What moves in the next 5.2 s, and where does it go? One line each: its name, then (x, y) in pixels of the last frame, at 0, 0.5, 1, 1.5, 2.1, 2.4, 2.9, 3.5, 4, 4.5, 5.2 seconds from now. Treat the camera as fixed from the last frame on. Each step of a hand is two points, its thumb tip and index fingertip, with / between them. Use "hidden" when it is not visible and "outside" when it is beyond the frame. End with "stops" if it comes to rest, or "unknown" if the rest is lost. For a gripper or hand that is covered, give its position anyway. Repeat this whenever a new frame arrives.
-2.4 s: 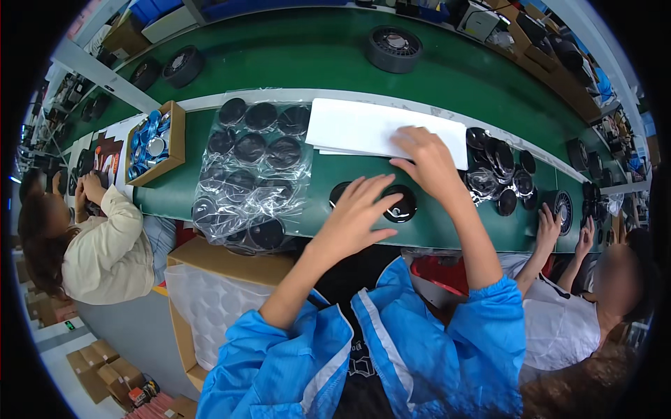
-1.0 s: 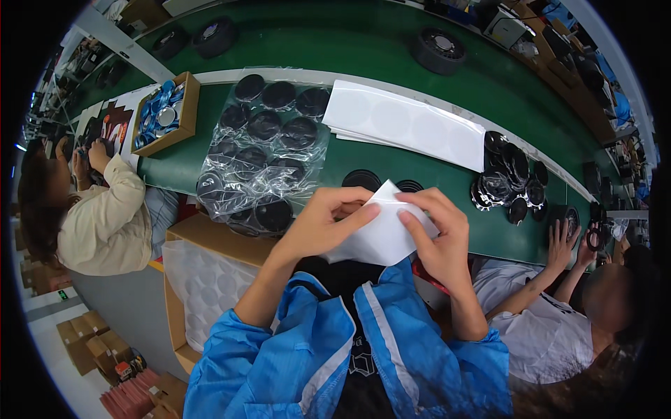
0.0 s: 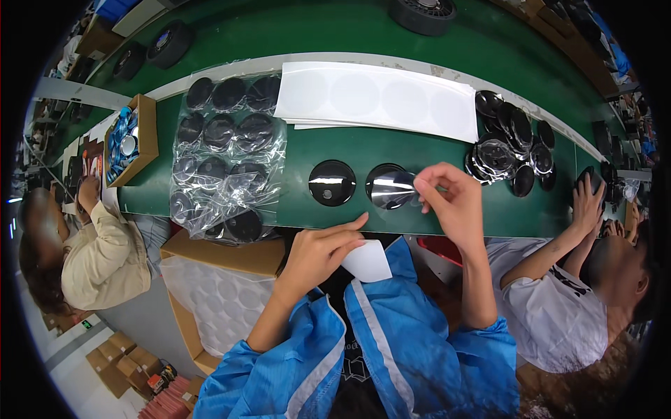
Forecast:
white sticker backing sheet: (366, 261) (363, 260) (364, 259) (365, 250) (332, 266) (338, 266) (334, 259) (327, 251) (325, 259) stops
left hand: (358, 240)/(356, 235) (354, 243)/(352, 237) (354, 242)/(352, 237) (356, 240)/(353, 236) (332, 267)/(335, 261) (329, 253)/(334, 249) (333, 246)/(337, 246) (319, 234)/(323, 236) (328, 250)/(323, 245) stops
right hand: (417, 184)/(418, 182) (403, 172)/(405, 171) (403, 174)/(404, 172) (397, 224)/(398, 199) (352, 276)/(346, 260) (355, 259)/(347, 242) (353, 251)/(349, 240) (346, 241)/(338, 234) (364, 176)/(364, 175) (357, 169)/(360, 168) (358, 176)/(358, 164)

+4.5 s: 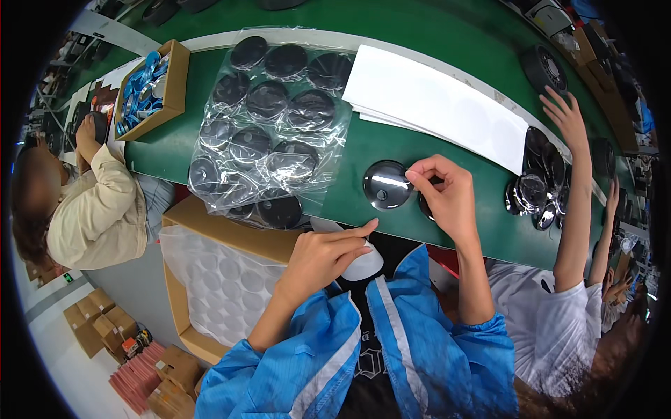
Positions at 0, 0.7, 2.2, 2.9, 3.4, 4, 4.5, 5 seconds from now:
white sticker backing sheet: (361, 261) (362, 262) (374, 241) (239, 243) (195, 262) (301, 300) (290, 247) (297, 265)
glossy black disc: (430, 201) (430, 201) (535, 189) hidden hidden hidden hidden hidden
glossy black disc: (387, 184) (387, 184) (536, 185) hidden hidden hidden hidden hidden
clear plastic cover sheet: (270, 125) (270, 125) (270, 125) (262, 126) (181, 127) hidden hidden hidden
left hand: (366, 249)/(362, 242) (366, 248)/(361, 242) (354, 219)/(361, 216) (213, 215)/(221, 218) (166, 245)/(169, 245) (297, 274)/(296, 270) (274, 212)/(284, 205) (268, 228)/(279, 227)
right hand: (410, 174)/(412, 173) (411, 181)/(413, 169) (518, 193)/(536, 167) (244, 55)/(221, 53) outside (331, 62)/(316, 60) (300, 234)/(288, 224) (274, 236)/(280, 210)

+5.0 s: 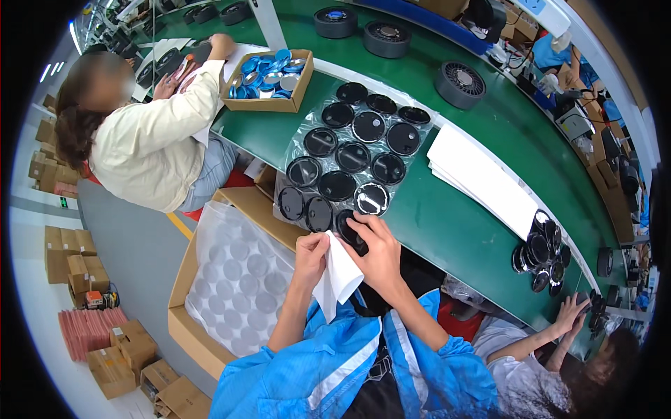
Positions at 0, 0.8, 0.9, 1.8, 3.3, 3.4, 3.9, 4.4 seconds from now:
white sticker backing sheet: (338, 274) (332, 276) (326, 282) (297, 271) (290, 286) (306, 285) (377, 267) (382, 256)
glossy black disc: (352, 229) (434, 215) (431, 219) stops
glossy black disc: (319, 214) (319, 214) (319, 214) (307, 220) (462, 247) (461, 249) (460, 246) (471, 241)
left hand: (325, 235)/(334, 237) (327, 236)/(334, 241) (324, 243)/(331, 249) (278, 232)/(292, 230) (278, 253)/(283, 259) (294, 252)/(298, 258) (365, 231)/(369, 236) (365, 224)/(370, 228)
right hand: (339, 238)/(351, 219) (442, 194)/(438, 188) (430, 206)/(425, 196) (307, 235)/(309, 218) (466, 240)/(476, 221) (463, 252)/(482, 230) (442, 265)/(471, 226) (421, 246)/(433, 203)

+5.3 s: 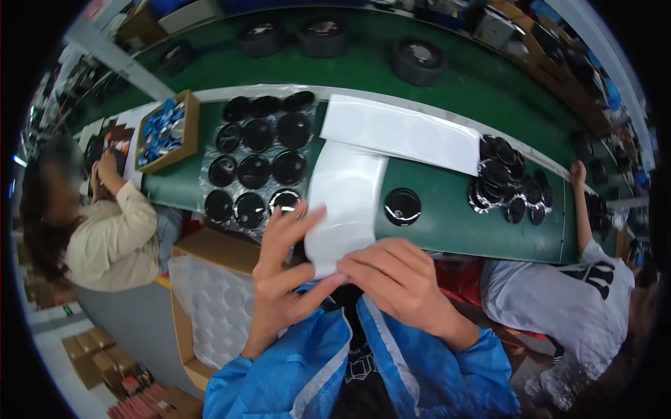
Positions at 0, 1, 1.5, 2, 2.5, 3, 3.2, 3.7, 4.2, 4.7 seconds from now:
white sticker backing sheet: (344, 207) (371, 263) (355, 275) (357, 258) (357, 262) (357, 263) (358, 262) (368, 259) (339, 262) (345, 268)
left hand: (333, 268)/(327, 255) (366, 255)/(368, 252) (353, 252)/(355, 250) (353, 251)/(351, 243) (347, 256)/(348, 250) (348, 255)/(348, 249) (350, 252)/(350, 246) (351, 257)/(356, 253) (337, 274)/(346, 269) (328, 252)/(337, 252)
right hand: (351, 279)/(349, 264) (380, 263)/(382, 251) (377, 257)/(381, 251) (422, 213)/(421, 211) (419, 215)/(419, 213) (418, 213)/(418, 211) (417, 213)/(419, 208) (377, 279)/(382, 248) (356, 276)/(351, 260) (360, 264)/(359, 255)

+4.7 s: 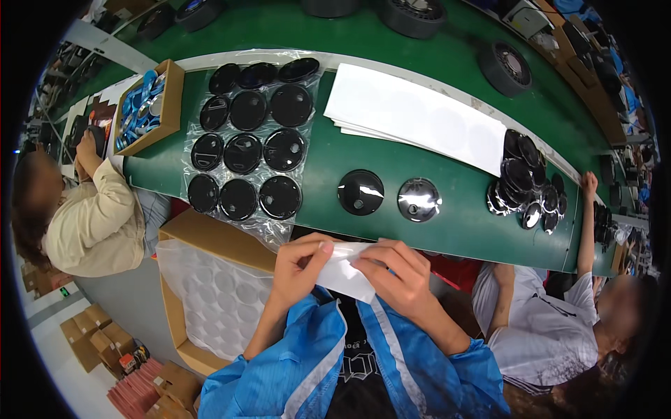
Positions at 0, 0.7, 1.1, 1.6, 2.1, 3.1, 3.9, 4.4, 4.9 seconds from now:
white sticker backing sheet: (346, 269) (343, 268) (342, 268) (343, 269) (332, 276) hidden hidden hidden hidden
glossy black disc: (361, 192) (361, 192) (361, 192) (361, 192) (361, 192) (518, 177) hidden hidden hidden
glossy black disc: (418, 199) (418, 199) (418, 199) (418, 199) (419, 200) (518, 182) hidden hidden hidden
glossy black disc: (280, 197) (280, 197) (280, 197) (280, 197) (280, 197) (280, 197) (288, 189) (347, 190) (336, 190)
left hand: (328, 248)/(337, 247) (338, 262)/(325, 267) (338, 261)/(324, 266) (336, 261)/(326, 267) (317, 262)/(322, 266) (241, 212)/(248, 209) (270, 208)/(273, 206) (217, 206)/(240, 193) (207, 219)/(216, 205)
right hand: (363, 266)/(364, 259) (382, 186)/(385, 183) (381, 184)/(384, 180) (381, 186)/(383, 179) (419, 213)/(420, 186) (512, 180)/(530, 156) (281, 211)/(276, 188) (331, 174)/(333, 170) (328, 211)/(338, 162)

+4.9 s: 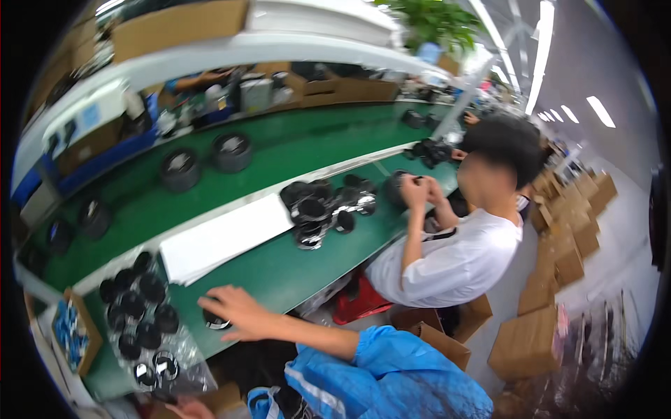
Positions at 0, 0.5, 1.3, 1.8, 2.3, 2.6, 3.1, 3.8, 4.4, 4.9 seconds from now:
glossy black disc: hidden (170, 396) (151, 392) (244, 285) stops
white sticker backing sheet: (226, 237) (226, 237) (226, 237) (226, 237) (226, 237) (229, 233) (223, 234) (245, 343) (268, 340) (278, 351)
left hand: (167, 397)/(166, 384) (177, 417)/(172, 407) (169, 406)/(169, 403) outside/(161, 415) (273, 307)/(248, 284) (274, 307)/(253, 277) (269, 309)/(251, 285) (239, 333)/(237, 323) (260, 332)/(266, 337) (266, 340)/(264, 337)
right hand: (226, 333)/(205, 298) (238, 326)/(215, 288) (167, 401)/(162, 391) (279, 275)/(277, 277) (235, 247)/(229, 234) (237, 255)/(233, 249) (233, 256)/(231, 249) (253, 306)/(244, 298) (287, 333)/(269, 329) (272, 279)/(271, 278)

